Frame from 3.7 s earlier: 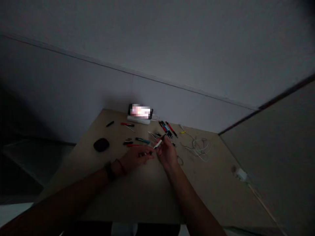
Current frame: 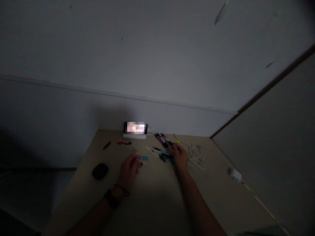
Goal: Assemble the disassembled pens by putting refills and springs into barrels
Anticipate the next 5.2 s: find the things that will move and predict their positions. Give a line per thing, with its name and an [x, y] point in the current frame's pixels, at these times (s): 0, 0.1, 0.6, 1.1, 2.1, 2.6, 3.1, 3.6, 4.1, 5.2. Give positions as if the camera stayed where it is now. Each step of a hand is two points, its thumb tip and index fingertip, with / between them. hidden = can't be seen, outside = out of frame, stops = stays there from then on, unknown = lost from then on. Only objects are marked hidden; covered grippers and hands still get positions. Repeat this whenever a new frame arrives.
left hand: [140, 159]/[141, 160] [140, 159]/[140, 159] [139, 160]/[141, 161] [142, 164]/[145, 164] [149, 172]/[152, 172] [150, 175]/[153, 175] [154, 185]/[155, 186] [154, 184]/[154, 186] [153, 183]/[154, 184] [153, 181]/[152, 182]
right hand: [174, 146]/[171, 145] [173, 146]/[171, 144] [171, 148]/[169, 146] [171, 149]/[169, 147] [155, 155]/[151, 153] [146, 165]/[145, 167] [148, 161]/[147, 157] [148, 160]/[146, 159] [152, 156]/[150, 153] [150, 160]/[149, 158]

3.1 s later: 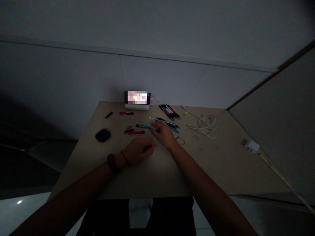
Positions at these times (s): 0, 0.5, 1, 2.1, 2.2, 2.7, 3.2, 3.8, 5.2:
blue pen barrel with black grip: [144, 127] [144, 127] [148, 121] [147, 123] stops
left hand: [155, 148]/[156, 150] [155, 148]/[155, 150] [154, 147]/[155, 148] [153, 146]/[154, 147] [154, 146]/[154, 147] [155, 150]/[156, 151] [158, 156]/[159, 157] [155, 152]/[155, 154] [155, 150]/[155, 152]
right hand: [151, 130]/[149, 127] [151, 129]/[149, 129] [153, 124]/[152, 122] [153, 129]/[151, 127] [156, 126]/[154, 126] [152, 128]/[150, 128] [148, 134]/[145, 132] [152, 132]/[148, 130] [153, 127]/[148, 126]

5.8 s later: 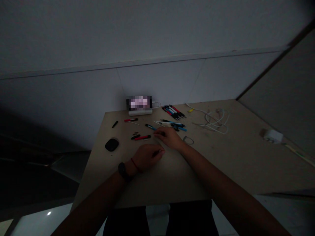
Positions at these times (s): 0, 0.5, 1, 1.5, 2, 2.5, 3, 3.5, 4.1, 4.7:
blue pen barrel with black grip: [151, 127] [151, 127] [151, 127] [151, 127] [151, 134] [148, 134] [152, 136] [148, 138] [145, 133] [145, 132]
left hand: [163, 153]/[164, 156] [163, 153]/[163, 155] [163, 153]/[165, 154] [160, 145]/[162, 146] [151, 136]/[154, 133] [150, 135]/[149, 133] [155, 139]/[153, 133] [154, 142]/[148, 140] [151, 135]/[148, 134] [151, 133]/[150, 134]
right hand: [156, 135]/[153, 136] [153, 138]/[151, 139] [158, 132]/[157, 127] [157, 130]/[157, 132] [151, 137]/[150, 137] [152, 137]/[152, 138] [160, 125]/[164, 126] [157, 128]/[160, 132] [152, 141]/[153, 137] [156, 138]/[155, 141]

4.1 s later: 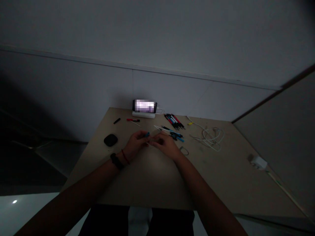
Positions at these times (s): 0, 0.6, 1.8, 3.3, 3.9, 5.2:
blue pen barrel with black grip: [146, 135] [147, 134] [145, 145] [149, 145] [155, 153] [162, 152]
left hand: [152, 139]/[149, 137] [153, 137]/[150, 137] [150, 147]/[150, 151] [154, 147]/[154, 150] [159, 155]/[160, 156] [168, 159]/[169, 159]
right hand: [151, 144]/[152, 140] [154, 143]/[153, 145] [158, 136]/[156, 135] [155, 139]/[151, 135] [163, 131]/[159, 130] [165, 137]/[162, 134]

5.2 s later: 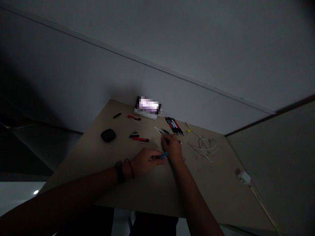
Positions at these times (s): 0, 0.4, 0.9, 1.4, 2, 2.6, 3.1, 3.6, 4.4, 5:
blue pen barrel with black grip: [161, 156] [161, 156] [152, 143] [151, 145] [152, 139] [154, 144] [155, 145] [155, 143] [159, 139] [157, 144]
white pen refill: [159, 131] [153, 138] [151, 138] [157, 132] [168, 134] [169, 138] [164, 140] [163, 138] [169, 133] [163, 133]
left hand: [166, 163]/[166, 163] [166, 163]/[166, 162] [158, 146]/[159, 147] [158, 149]/[160, 147] [158, 144]/[158, 143] [159, 147]/[158, 151] [159, 148]/[156, 154] [158, 147]/[158, 152] [138, 130]/[140, 129] [136, 132]/[136, 131]
right hand: [163, 140]/[161, 137] [161, 142]/[157, 142] [160, 142]/[158, 143] [162, 139]/[159, 139] [181, 132]/[177, 132] [181, 133]/[178, 136] [166, 137]/[164, 140] [162, 138]/[159, 140] [164, 134]/[161, 134] [159, 135]/[156, 136]

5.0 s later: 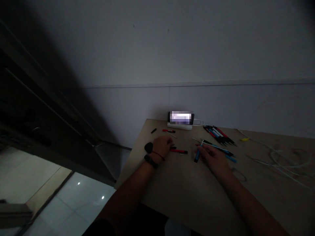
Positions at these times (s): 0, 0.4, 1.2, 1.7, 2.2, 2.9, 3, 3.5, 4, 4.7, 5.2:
blue pen barrel with black grip: [197, 156] [195, 156] [195, 157] [194, 158] [194, 160] [194, 161] [194, 161] [193, 160] [194, 161] [195, 162] [195, 167]
white pen refill: [202, 144] [199, 145] [197, 144] [194, 146] [193, 147] [192, 147] [192, 147] [191, 147] [191, 147] [190, 147] [185, 152]
left hand: [172, 144]/[173, 143] [170, 144]/[174, 142] [183, 144]/[180, 139] [185, 144]/[179, 141] stops
right hand: [197, 146]/[195, 148] [194, 147]/[193, 150] [194, 147]/[191, 150] [191, 149]/[189, 152] [191, 150]/[188, 153] [190, 151]/[188, 153] [190, 150]/[188, 154] [189, 151]/[187, 153] [190, 151]/[188, 154] [190, 151]/[186, 149] [187, 157]/[181, 154]

